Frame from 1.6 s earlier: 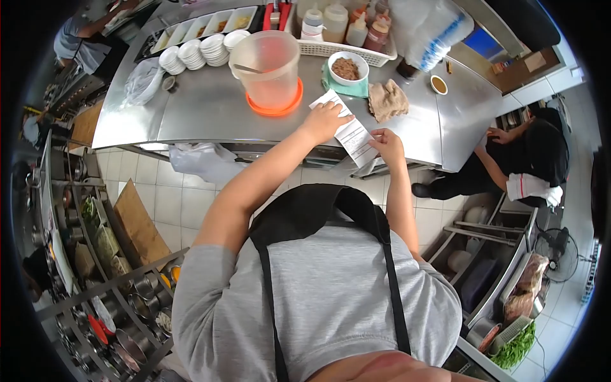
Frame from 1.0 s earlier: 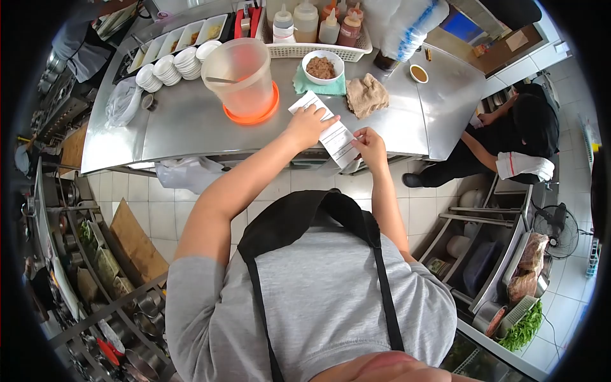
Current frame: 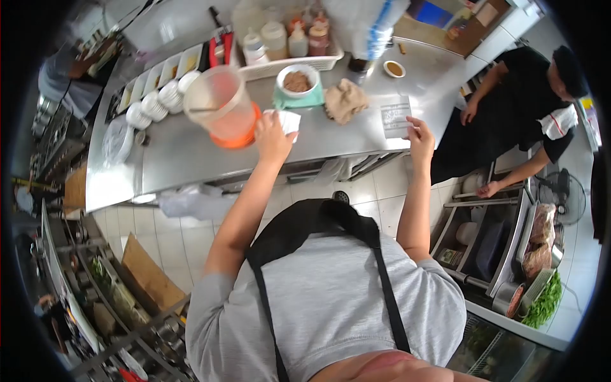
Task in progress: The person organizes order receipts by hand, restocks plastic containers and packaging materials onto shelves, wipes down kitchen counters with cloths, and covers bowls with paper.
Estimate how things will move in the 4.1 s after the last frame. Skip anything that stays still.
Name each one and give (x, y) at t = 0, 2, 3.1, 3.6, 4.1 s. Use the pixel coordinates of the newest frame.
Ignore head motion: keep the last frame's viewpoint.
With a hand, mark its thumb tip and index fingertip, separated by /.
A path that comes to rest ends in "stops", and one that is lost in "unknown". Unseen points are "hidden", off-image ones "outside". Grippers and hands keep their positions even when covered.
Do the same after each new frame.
left hand: (294, 129)/(277, 109) (212, 356)/(202, 358) (193, 249)/(190, 241) (191, 220)/(179, 198) (266, 77)/(256, 76)

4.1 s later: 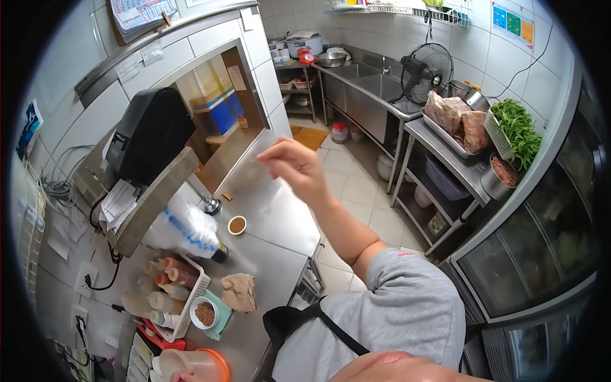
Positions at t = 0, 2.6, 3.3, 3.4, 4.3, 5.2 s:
white printed order receipt: hidden (228, 367) (231, 284) (217, 273) (96, 168) (119, 204)
left hand: (180, 377)/(178, 375) (229, 373)/(225, 372) (219, 289)/(207, 280) (204, 287)/(189, 277) (90, 162)/(85, 158) (92, 249)/(78, 237)
right hand: (271, 163)/(262, 159) (190, 214)/(169, 205) (234, 272)/(234, 268) (224, 264)/(222, 258) (258, 199)/(252, 191) (360, 43)/(374, 31)

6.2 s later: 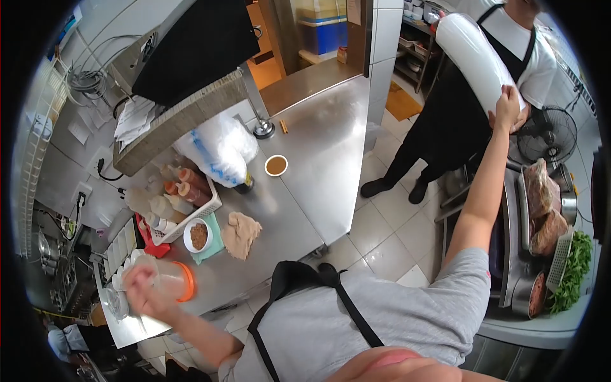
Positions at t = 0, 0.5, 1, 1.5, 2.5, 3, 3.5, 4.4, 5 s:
long sleeve of clear plastic containers with green tie: (477, 63) (479, 144) (458, 208) (432, 241) (369, 306) (404, 271) (411, 234) (407, 218) (418, 217)
stack of white paper bowls in a plastic bag: hidden hidden hidden hidden hidden (351, 157) (351, 157) (355, 169) (374, 187)
left hand: (140, 273)/(142, 266) (358, 255)/(362, 248) (426, 249)/(415, 220) (424, 253)/(425, 229) (364, 301)/(366, 290) (408, 270)/(412, 261) (363, 231)/(359, 231) (358, 149)/(351, 145) (378, 177)/(381, 174)
right hand: (505, 83)/(505, 84) (502, 202)/(499, 201) (427, 259)/(425, 260) (411, 269)/(409, 268) (374, 309)/(387, 291) (418, 276)/(415, 269) (425, 239)/(422, 234) (424, 217)/(423, 212) (434, 218)/(434, 214)

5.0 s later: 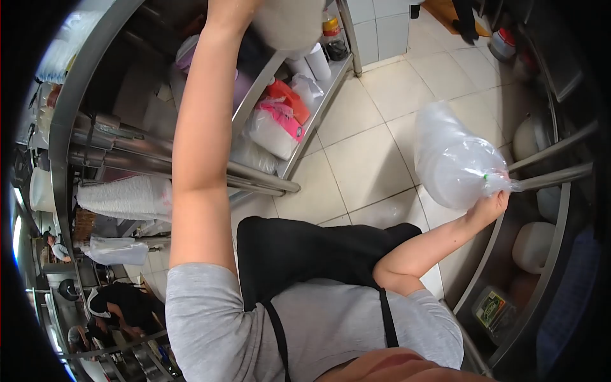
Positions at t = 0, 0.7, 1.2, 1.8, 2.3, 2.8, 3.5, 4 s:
long sleeve of clear plastic containers with green tie: (456, 160) (461, 161) (413, 165) (459, 177) (479, 182) (464, 139) (294, 198) (292, 199)
stack of white paper bowls in a plastic bag: (288, 21) (350, 167) (351, 217) (363, 174) (375, 150) stops
left hand: outside (335, 189)/(336, 186) (330, 235)/(335, 231) (354, 192)/(356, 187) (368, 164)/(371, 158) (323, 146)/(329, 146) (156, 135)/(123, 148) (151, 125)/(137, 134)
right hand: (496, 175)/(497, 165) (508, 190)/(511, 180) (460, 156)/(461, 149) (492, 186)/(491, 179) (509, 206)/(512, 201) (515, 198)/(522, 192) (299, 175)/(302, 171) (282, 97)/(288, 88)

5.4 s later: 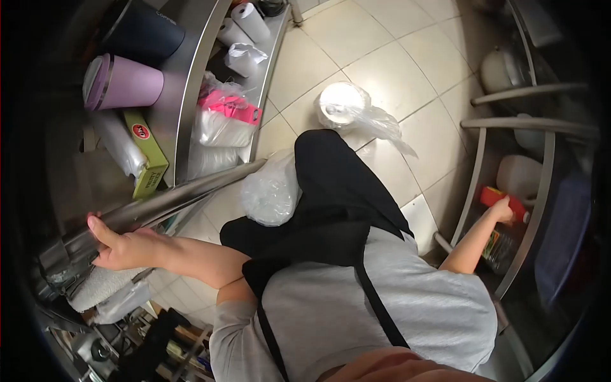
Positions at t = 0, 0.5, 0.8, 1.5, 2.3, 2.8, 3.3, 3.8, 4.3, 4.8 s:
small crumpled white packet: (245, 59) (242, 53) (268, 35) (274, 7) stops
pink and white pack of napkins: (227, 119) (227, 119) (227, 119) (227, 119) (345, 42) (177, 25) (195, 6) (115, 144) (113, 136) (104, 111)
left hand: (87, 219)/(93, 223) (86, 217)/(89, 223) (86, 222)/(87, 225) (86, 221)/(88, 225) (180, 106)/(178, 96) (114, 253)/(94, 254) (121, 234)/(62, 242) (105, 255)/(67, 259) unknown
right hand: (509, 198)/(511, 211) (233, 73)/(235, 49) (258, 48)/(275, 34) (228, 105)/(213, 72) outside unknown

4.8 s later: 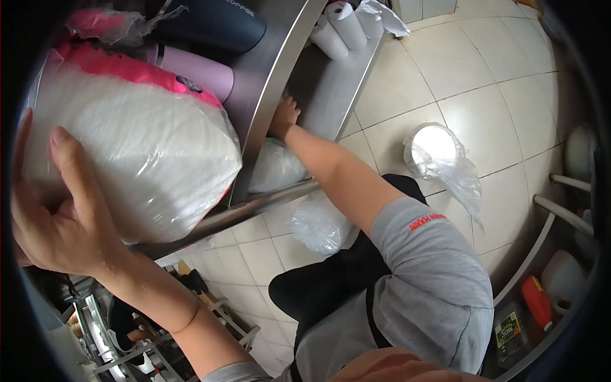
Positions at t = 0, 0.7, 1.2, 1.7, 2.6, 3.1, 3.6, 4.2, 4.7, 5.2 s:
pink and white pack of napkins: (138, 143) (119, 192) (133, 184) (133, 177) (138, 159) (146, 144) (149, 145) (152, 145) (149, 150) (150, 152)
crinkled clear bag of small plastic cups: (283, 107) (357, 97) (323, 119) (317, 122) (308, 106) (304, 97) (302, 84) (299, 67) stops
short sleeve of translucent plastic lids: (276, 167) (276, 167) (276, 167) (276, 167) (276, 167) (276, 167) (276, 167) (270, 168) (289, 133) hidden
right hand: (259, 115)/(279, 85) (399, 89)/(382, 78) (326, 108)/(349, 87) (311, 109)/(319, 80) outside (296, 56)/(297, 55) unknown

